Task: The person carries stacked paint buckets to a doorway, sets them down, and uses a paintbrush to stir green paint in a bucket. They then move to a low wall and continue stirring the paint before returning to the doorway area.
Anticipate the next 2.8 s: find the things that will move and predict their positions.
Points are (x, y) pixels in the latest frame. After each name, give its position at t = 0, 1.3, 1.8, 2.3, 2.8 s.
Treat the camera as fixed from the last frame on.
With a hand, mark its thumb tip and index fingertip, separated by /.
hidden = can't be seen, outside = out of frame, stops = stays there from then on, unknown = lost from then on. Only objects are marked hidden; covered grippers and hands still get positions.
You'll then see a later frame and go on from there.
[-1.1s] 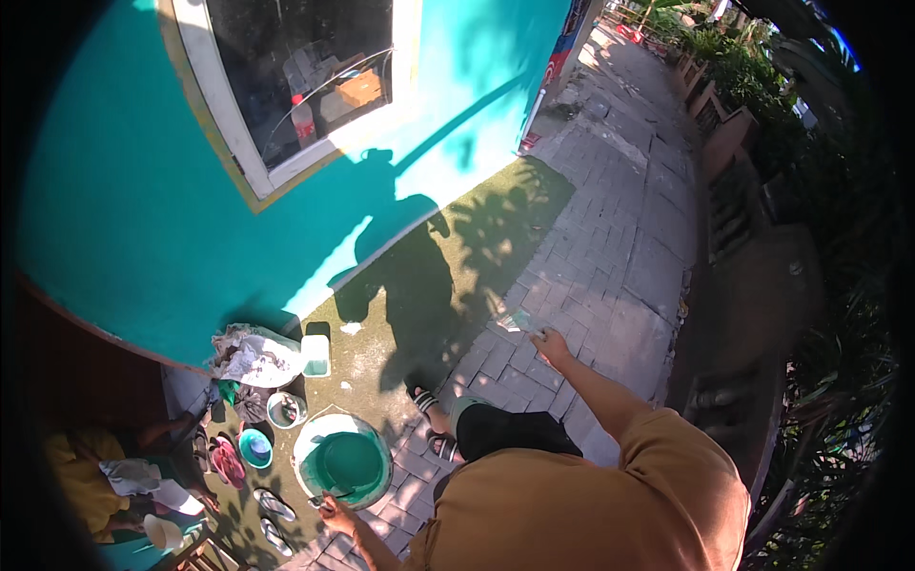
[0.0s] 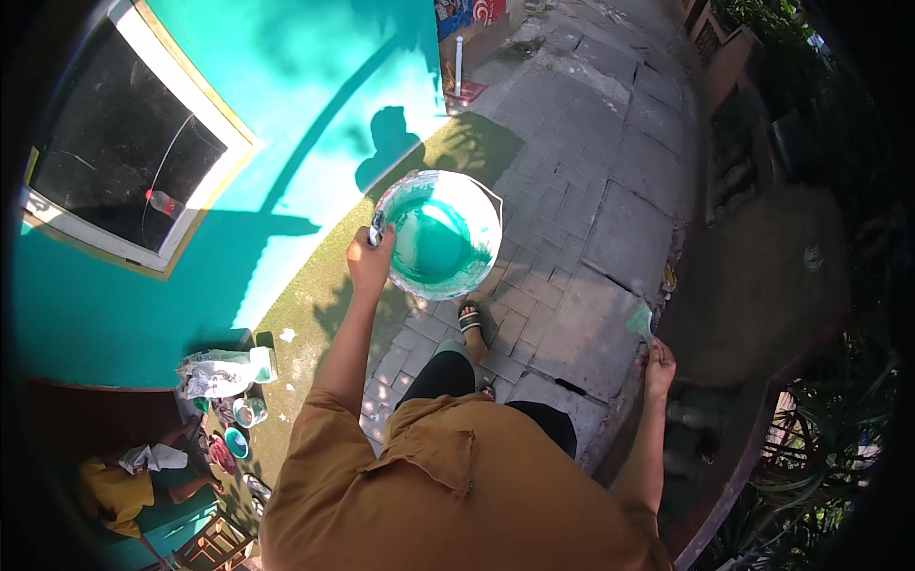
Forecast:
white bucket of green paint: (436, 236) (544, 35) (557, 10) outside outside
paint-stained scraper: (642, 325) (544, 45) (564, 9) outside outside
left hand: (391, 228)/(378, 247) (524, 27)/(514, 32) (539, 2)/(531, 7) outside outside
right hand: (653, 342)/(649, 342) (548, 44)/(549, 45) (569, 6)/(568, 10) outside outside

